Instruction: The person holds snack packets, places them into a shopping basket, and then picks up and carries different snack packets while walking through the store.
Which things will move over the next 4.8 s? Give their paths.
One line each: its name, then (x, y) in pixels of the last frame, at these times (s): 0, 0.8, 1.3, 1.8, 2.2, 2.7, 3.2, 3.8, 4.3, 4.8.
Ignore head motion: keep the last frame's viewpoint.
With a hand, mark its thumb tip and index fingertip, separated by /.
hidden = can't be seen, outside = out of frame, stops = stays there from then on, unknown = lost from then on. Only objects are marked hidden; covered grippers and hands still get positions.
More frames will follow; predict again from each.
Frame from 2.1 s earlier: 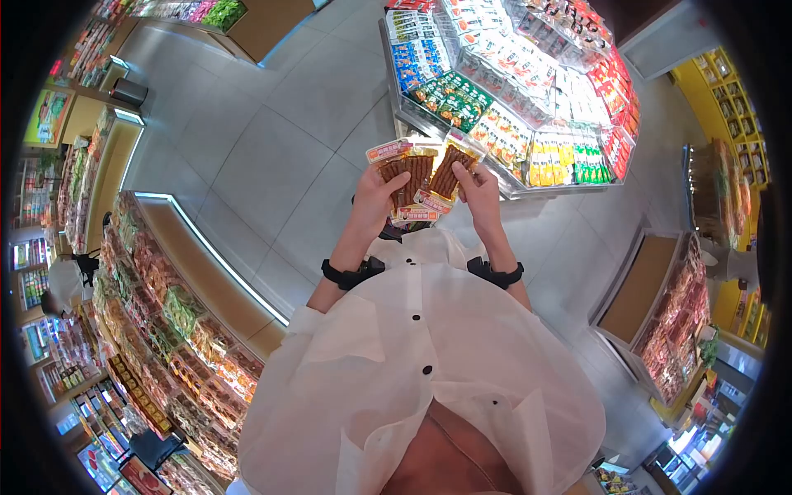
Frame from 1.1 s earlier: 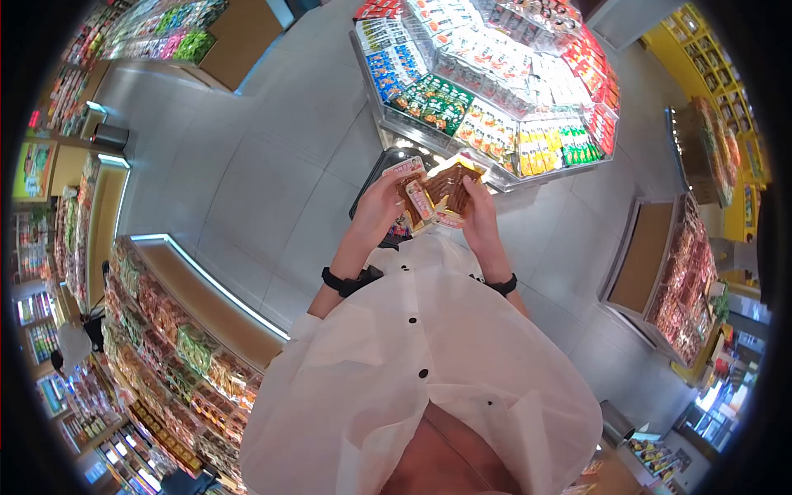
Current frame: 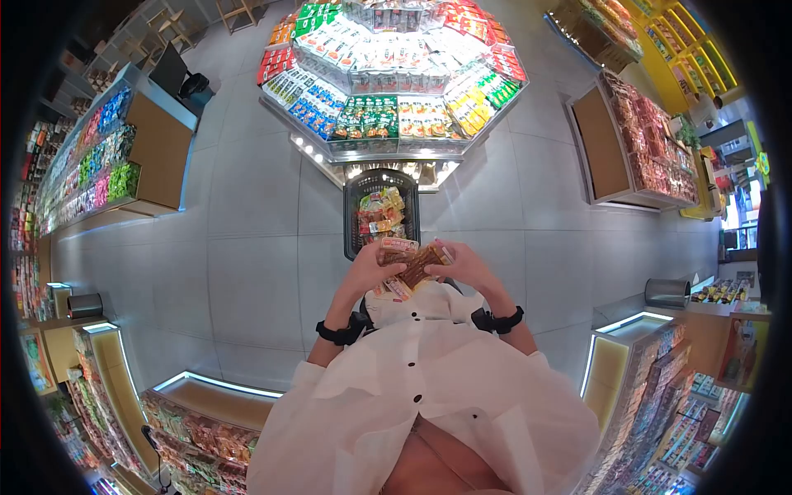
brown stick snack packets: (411, 265) (570, 229) (572, 194) (588, 124) (597, 101) (599, 72) (583, 43) (570, 9) (557, 4) outside
left hand: (405, 266)/(403, 246) (560, 202)/(566, 200) (581, 174)/(575, 169) (582, 100)/(584, 114) (594, 83)/(591, 86) (596, 59)/(592, 63) (572, 34)/(571, 39) (540, 17)/(545, 25) outside/(549, 1) outside
right hand: (428, 267)/(426, 254) (576, 240)/(569, 237) (575, 213)/(568, 216) (589, 137)/(584, 136) (601, 114)/(598, 114) (605, 81)/(605, 87) (593, 45)/(595, 52) (574, 7)/(568, 6) (562, 6)/(566, 12) outside

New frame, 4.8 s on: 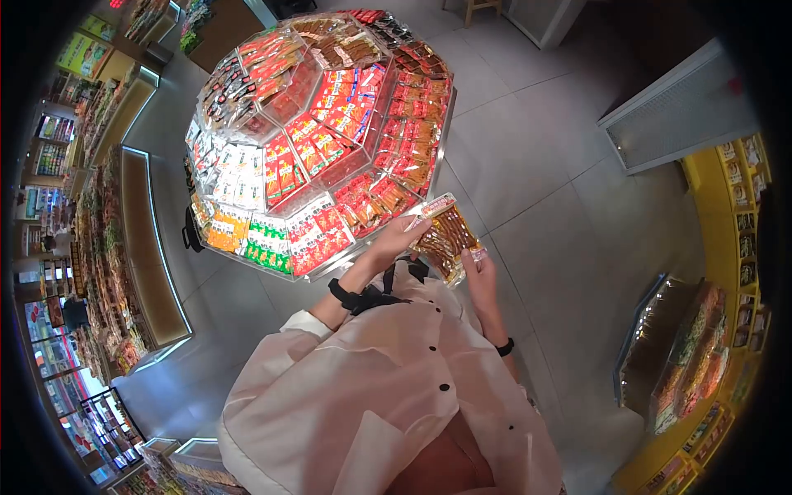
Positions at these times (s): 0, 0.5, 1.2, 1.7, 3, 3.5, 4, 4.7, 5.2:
brown stick snack packets: (445, 239) (531, 145) (520, 58) (466, 28) (429, 31) (401, 9) (415, 3) (399, 7) (337, 40)
brown stick snack packet: hidden hidden hidden hidden (341, 27) outside hidden hidden hidden
brown stick snack packet: hidden hidden hidden hidden hidden outside (332, 31) (345, 3) hidden
left hand: (433, 226)/(437, 227) (529, 132)/(531, 133) (517, 46)/(505, 49) (467, 30)/(461, 32) (429, 22)/(426, 30) (399, 2)/(398, 7) outside/(408, 3) (401, 2)/(397, 7) outside/(395, 7)
right hand: (465, 251)/(460, 247) (544, 160)/(545, 154) (534, 61)/(525, 57) (478, 26)/(471, 31) (352, 38)/(341, 35) (401, 3)/(401, 7) (337, 40)/(338, 42) (380, 6)/(378, 11) (338, 37)/(333, 38)

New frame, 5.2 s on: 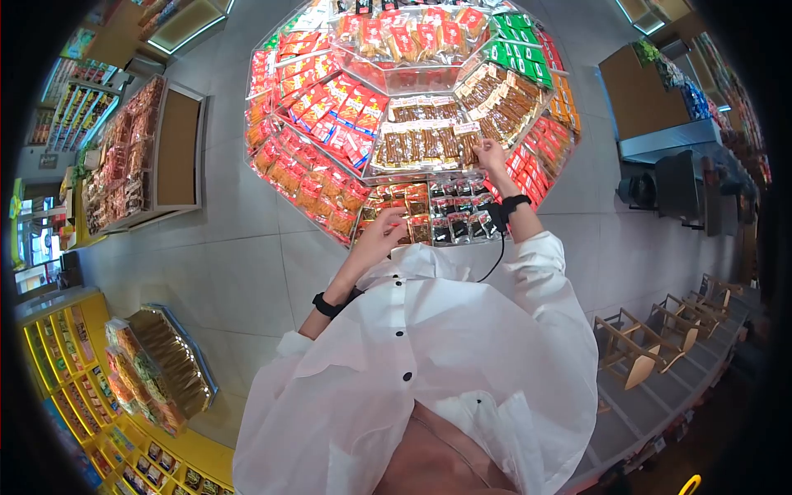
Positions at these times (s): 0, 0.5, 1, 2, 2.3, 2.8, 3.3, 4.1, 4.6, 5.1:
left hand: (404, 227)/(405, 211) (390, 236)/(392, 226) (396, 235)/(399, 228) (286, 276)/(295, 269) (231, 305)/(217, 281) (188, 279)/(178, 259) (156, 176)/(148, 156) (143, 108)/(150, 108) (178, 7)/(178, 9) (200, 2)/outside
right hand: (472, 146)/(480, 142) (469, 140)/(476, 132) (462, 149)/(465, 135) (369, 259)/(372, 246) (226, 256)/(222, 264) (170, 260)/(171, 275) (145, 161)/(143, 173) (118, 73)/(120, 66) (166, 35)/(168, 20) outside

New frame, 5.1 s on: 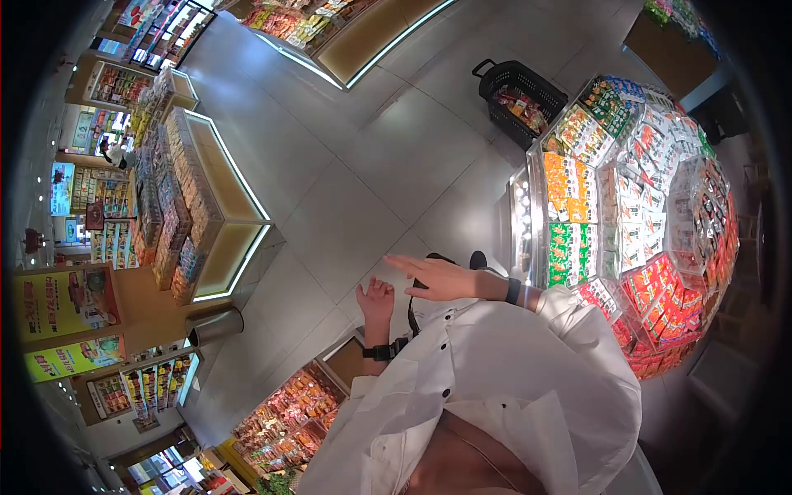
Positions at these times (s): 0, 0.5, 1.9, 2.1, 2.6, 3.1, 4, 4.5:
yellow shrimp snack packet: hidden hidden (526, 126) (526, 126) (526, 126) (524, 125) (527, 128) (528, 109)
left hand: (358, 283)/(372, 276) (328, 166)/(343, 163) (455, 90)/(448, 83) (457, 80)/(459, 70) (465, 67)/(468, 60) (468, 68)/(471, 61) unknown
right hand: (413, 295)/(391, 259) (411, 110)/(418, 98) (515, 88)/(525, 98) (512, 97)/(524, 106) (515, 115)/(520, 135) (514, 116)/(525, 133) (516, 122)/(524, 132) (520, 106)/(531, 116)

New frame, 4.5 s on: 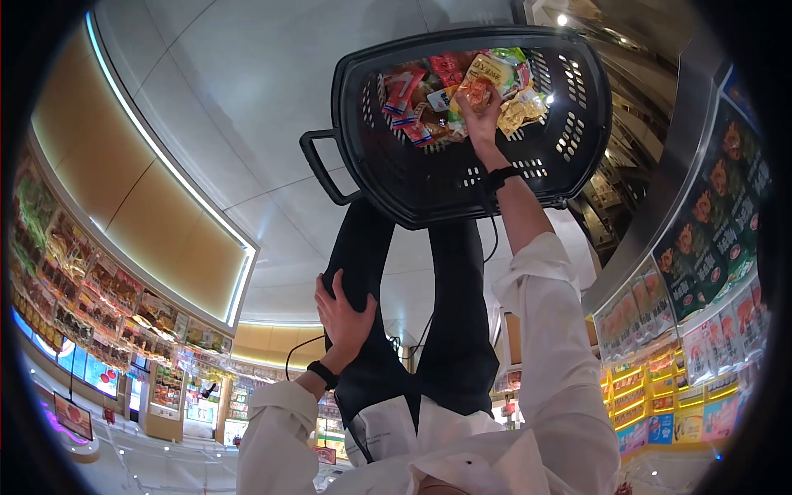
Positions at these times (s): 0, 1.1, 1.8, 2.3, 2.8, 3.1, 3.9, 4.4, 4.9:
orange and white snack packet: (444, 99) (435, 111) hidden hidden hidden outside (557, 494) (600, 422) (639, 339)
green and white snack packet: (457, 120) (456, 141) hidden hidden outside outside (547, 491) (574, 483) (548, 479)
yellow shrimp snack packet: (479, 87) (483, 117) outside outside outside outside outside outside outside
left hand: (367, 297)/(339, 270) (369, 301)/(342, 276) outside/(492, 489) outside outside outside outside outside/(587, 493) outside
right hand: (458, 96)/(491, 84) (476, 113)/(472, 109) outside outside outside outside (556, 488)/(562, 483) (599, 416)/(602, 410) (639, 335)/(640, 327)

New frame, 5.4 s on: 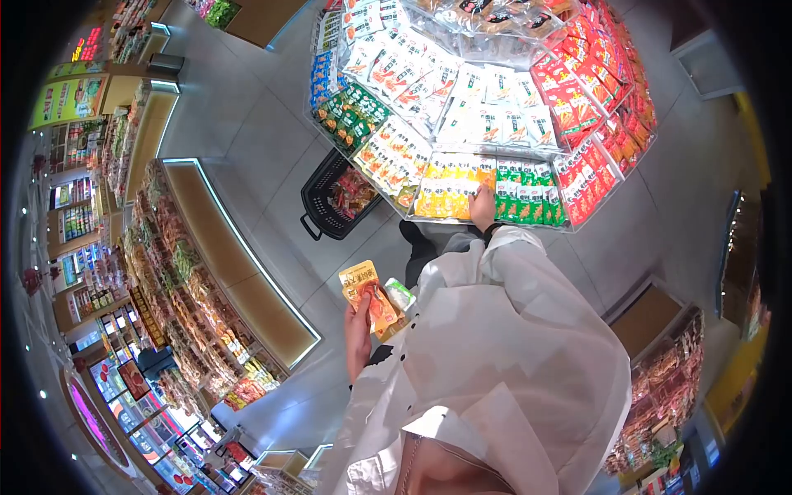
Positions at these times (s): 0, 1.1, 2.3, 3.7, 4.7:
green and white snack packet: (400, 295) (483, 201) (485, 210) (388, 250) (511, 350)
yellow shrimp snack packet: (368, 295) (399, 240) (400, 254) (350, 246) (509, 303)
yellow shrimp snack packet: (389, 327) (420, 277) (423, 288) (348, 280) (531, 333)
left hand: (365, 294)/(368, 287) (395, 236)/(412, 225) (395, 251)/(408, 238) (347, 244)/(356, 235) (513, 286)/(528, 285)
right hand: (471, 196)/(480, 190) (492, 214)/(489, 213) (489, 211)/(481, 203) (388, 254)/(390, 239) (516, 349)/(527, 338)

